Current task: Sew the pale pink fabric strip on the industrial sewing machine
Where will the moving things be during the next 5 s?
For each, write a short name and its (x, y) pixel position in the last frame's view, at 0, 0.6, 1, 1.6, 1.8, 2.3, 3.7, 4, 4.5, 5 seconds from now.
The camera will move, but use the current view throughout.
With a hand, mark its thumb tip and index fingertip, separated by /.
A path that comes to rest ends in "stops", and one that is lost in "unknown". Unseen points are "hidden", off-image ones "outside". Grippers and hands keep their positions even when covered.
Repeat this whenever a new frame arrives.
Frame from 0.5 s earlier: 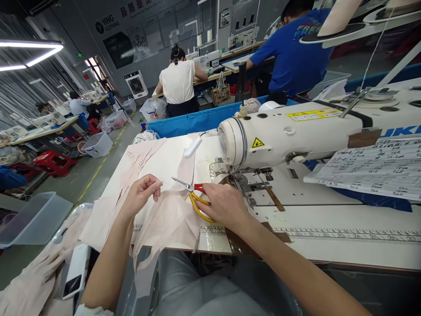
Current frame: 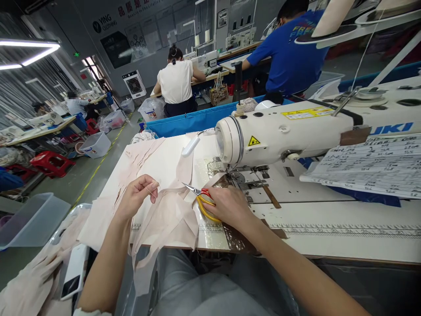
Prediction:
red and yellow scissors: (202, 197) (317, 198) stops
loose thread scrap: hidden (186, 231) (211, 289) outside outside (238, 273) hidden hidden hidden hidden
left hand: (158, 183)/(155, 190) (181, 230)/(183, 234) (213, 309)/outside outside outside (238, 263)/(233, 269) unknown
right hand: (205, 198)/(213, 201) (307, 210)/(303, 210) (302, 279)/(295, 270) outside outside (287, 311)/(287, 315) unknown

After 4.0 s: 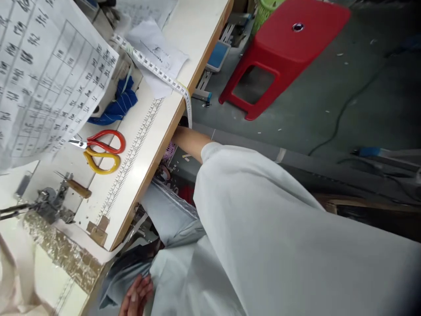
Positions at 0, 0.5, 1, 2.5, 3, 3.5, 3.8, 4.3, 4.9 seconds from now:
pale pink fabric piece: (13, 272) (13, 272) (52, 293) outside outside hidden outside outside outside
narrow pale pink strip: (25, 253) (25, 253) (25, 253) (26, 281) (23, 287) (20, 296) outside outside outside

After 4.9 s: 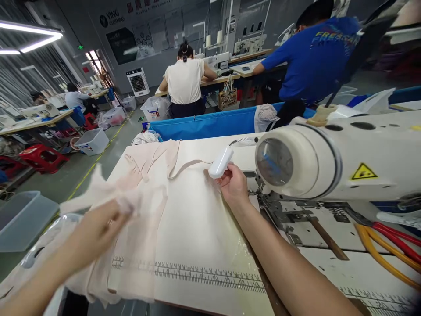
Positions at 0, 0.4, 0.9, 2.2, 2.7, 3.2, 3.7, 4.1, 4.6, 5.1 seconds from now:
pale pink fabric piece: (128, 200) (141, 197) (145, 205) stops
narrow pale pink strip: (197, 163) (196, 175) (183, 193) (212, 201) (215, 201) (217, 205) (217, 209) (217, 206) (220, 210) (219, 211)
left hand: (129, 211)/(128, 218) (150, 225)/(154, 212) (184, 187)/(183, 194) (219, 195)/(214, 192) (224, 204)/(215, 187) (227, 208)/(219, 192) (222, 202)/(221, 193) (223, 201)/(221, 197) (223, 205)/(221, 194) (226, 210)/(222, 192)
right hand: (225, 161)/(223, 165) (205, 169)/(207, 181) (202, 208)/(194, 197) (234, 194)/(234, 204) (227, 200)/(226, 210) (230, 201)/(231, 214) (229, 206)/(233, 219) (237, 202)/(235, 212) (239, 201)/(246, 214) (228, 207)/(233, 217)

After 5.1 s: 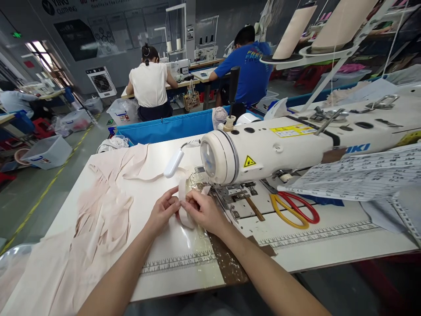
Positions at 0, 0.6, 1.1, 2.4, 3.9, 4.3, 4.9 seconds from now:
narrow pale pink strip: (184, 204) (187, 209) (183, 209) (183, 212) (182, 215) (181, 216) (178, 211)
left hand: (182, 201)/(182, 187) (183, 202)/(187, 191) (177, 195)/(179, 186) (179, 200)/(181, 189) (181, 199)/(186, 195) (177, 198)/(178, 190) (173, 194)/(174, 188)
right hand: (183, 199)/(189, 206) (188, 196)/(194, 206) (189, 196)/(194, 207) (190, 195)/(189, 202) (188, 201)/(191, 210) (180, 206)/(185, 214) (180, 205)/(185, 213)

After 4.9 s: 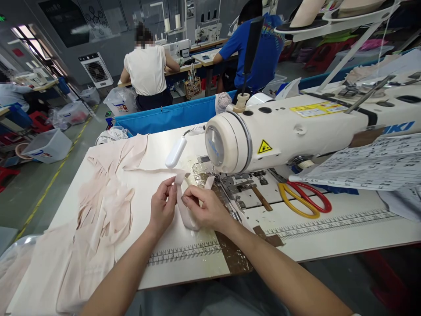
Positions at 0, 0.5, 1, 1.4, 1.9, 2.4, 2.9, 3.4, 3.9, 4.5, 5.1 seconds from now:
narrow pale pink strip: (182, 204) (176, 198) (187, 210) (187, 209) (181, 212) (184, 212) (187, 217) (184, 228) (177, 226) (182, 227) (186, 224)
left hand: (176, 186)/(177, 179) (172, 181)/(172, 177) (184, 193)/(184, 181) (188, 197)/(189, 182) (184, 187)/(186, 189) (184, 190)/(186, 184) (189, 195)/(188, 183) (169, 178)/(177, 179) (156, 172)/(173, 173) (175, 183)/(181, 194) (182, 191)/(175, 203)
right hand: (184, 198)/(189, 205) (182, 205)/(186, 210) (189, 185)/(191, 189) (196, 183)/(197, 194) (190, 198)/(191, 209) (193, 189)/(195, 197) (193, 188)/(192, 194) (184, 215)/(191, 222) (175, 206)/(174, 202) (181, 192)/(183, 201) (188, 189)/(191, 197)

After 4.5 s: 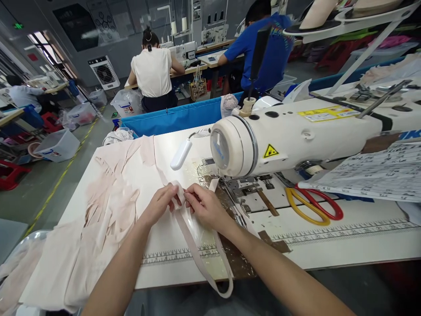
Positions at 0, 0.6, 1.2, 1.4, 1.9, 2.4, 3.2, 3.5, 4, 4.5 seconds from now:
narrow pale pink strip: (185, 228) (190, 225) (190, 226) (190, 226) (190, 227) (190, 227) (187, 227) (189, 225) (190, 222) (183, 199)
left hand: (179, 184)/(184, 195) (185, 193)/(179, 204) (184, 191)/(181, 200) (183, 189)/(179, 200) (182, 188)/(178, 199) (180, 186)/(175, 196) (179, 185)/(173, 196) (178, 184)/(173, 195) (175, 183)/(172, 193) (150, 173)/(158, 176)
right hand: (185, 193)/(187, 202) (192, 191)/(194, 199) (189, 195)/(191, 203) (190, 195)/(191, 202) (188, 198)/(189, 204) (189, 197)/(189, 203) (185, 202)/(187, 207) (185, 202)/(186, 205) (189, 201)/(188, 208) (196, 191)/(190, 194)

